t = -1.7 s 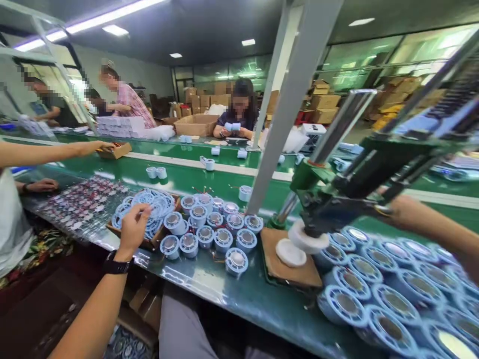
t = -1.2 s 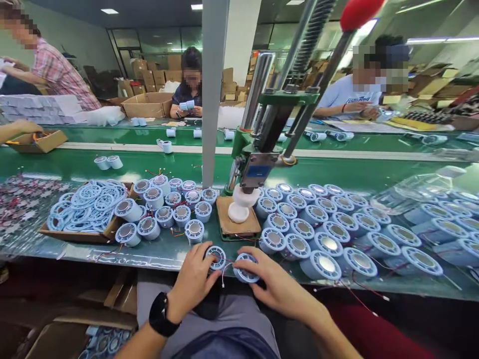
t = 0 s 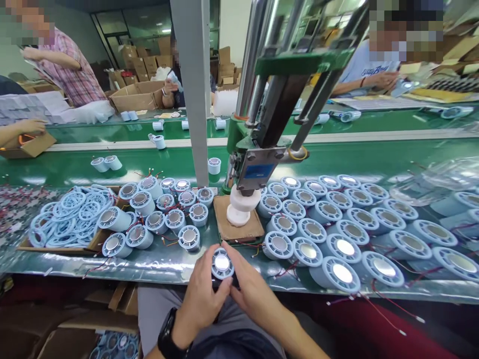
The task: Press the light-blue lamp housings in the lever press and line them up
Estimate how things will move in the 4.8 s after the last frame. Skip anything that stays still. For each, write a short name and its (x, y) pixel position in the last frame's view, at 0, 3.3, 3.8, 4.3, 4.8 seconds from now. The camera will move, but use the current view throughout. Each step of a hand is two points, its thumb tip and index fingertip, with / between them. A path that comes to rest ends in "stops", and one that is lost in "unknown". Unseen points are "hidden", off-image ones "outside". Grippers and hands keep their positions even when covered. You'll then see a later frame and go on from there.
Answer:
light-blue lamp housing: hidden hidden hidden (313, 162) (246, 266)
right hand: (232, 281)/(221, 245) (445, 278)/(461, 255) unknown

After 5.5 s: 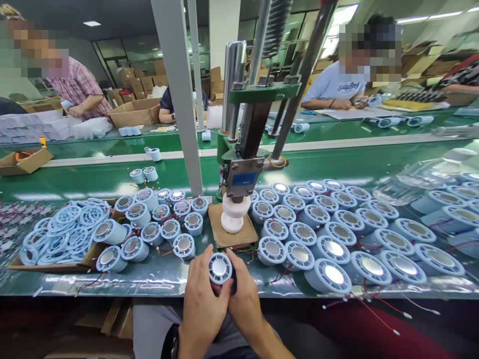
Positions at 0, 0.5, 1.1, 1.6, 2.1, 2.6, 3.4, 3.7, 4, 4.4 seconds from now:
light-blue lamp housing: (184, 246) (184, 246) (184, 246) (184, 246) (184, 246) (179, 260) (162, 265) (161, 268) (182, 277) (211, 277)
light-blue lamp housing: (220, 269) (222, 243) (225, 215) (231, 209) (234, 214) (230, 222) (203, 240) stops
light-blue slotted plastic ring: (220, 267) hidden hidden hidden hidden hidden (203, 237) stops
light-blue slotted plastic ring: hidden hidden hidden hidden hidden hidden hidden hidden (43, 231) (180, 269)
right hand: (221, 276)/(223, 252) outside outside outside (370, 69)/(381, 9) (232, 219)/(265, 189) (197, 257)/(187, 244) (165, 278)/(153, 264) (184, 286)/(175, 273) (210, 287)/(205, 274)

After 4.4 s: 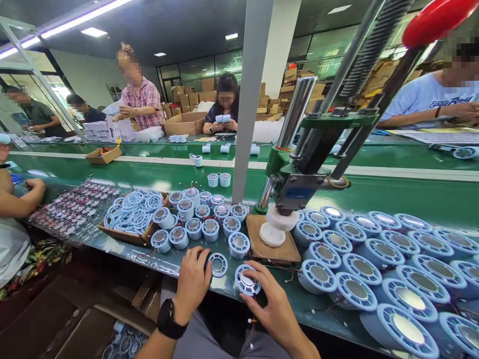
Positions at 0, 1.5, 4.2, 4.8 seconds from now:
light-blue lamp housing: (248, 280) (238, 273) (273, 247) (209, 248)
light-blue slotted plastic ring: (217, 264) (237, 272) (273, 244) (209, 245)
press lever with red knob: (438, 19) hidden (421, 26) hidden
left hand: (206, 261)/(210, 252) (237, 280)/(233, 244) (278, 262)/(268, 225) (200, 254)/(200, 235)
right hand: (246, 289)/(242, 276) (233, 278)/(250, 254) outside/(391, 42) unknown

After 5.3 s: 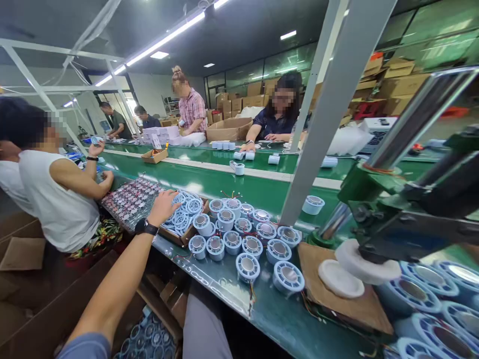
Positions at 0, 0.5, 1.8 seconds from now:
light-blue lamp housing: hidden outside (320, 336)
light-blue slotted plastic ring: hidden (214, 238) (320, 332)
left hand: (178, 203)/(178, 195) (211, 246)/(213, 244) (313, 348)/(322, 302)

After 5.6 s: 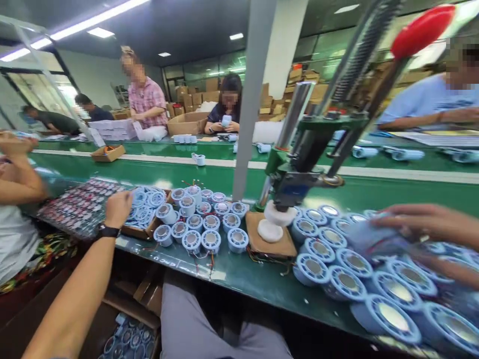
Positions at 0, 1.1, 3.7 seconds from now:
light-blue lamp housing: (372, 237) (251, 274) (277, 231)
light-blue slotted plastic ring: (133, 198) (251, 272) (277, 228)
left hand: (134, 195)/(134, 194) (251, 281)/(245, 247) (283, 244)/(271, 213)
right hand: (390, 233)/(364, 221) (253, 281)/(257, 257) (417, 4)/(375, 36)

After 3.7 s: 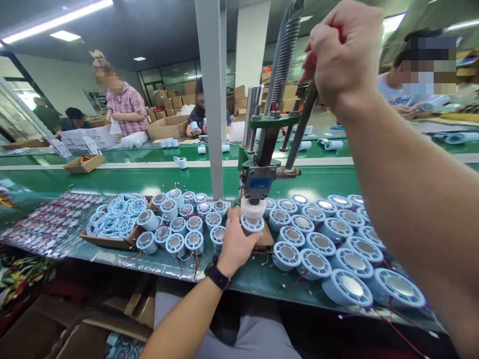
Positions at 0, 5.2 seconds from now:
left hand: (258, 236)/(246, 209) (143, 230)/(145, 226)

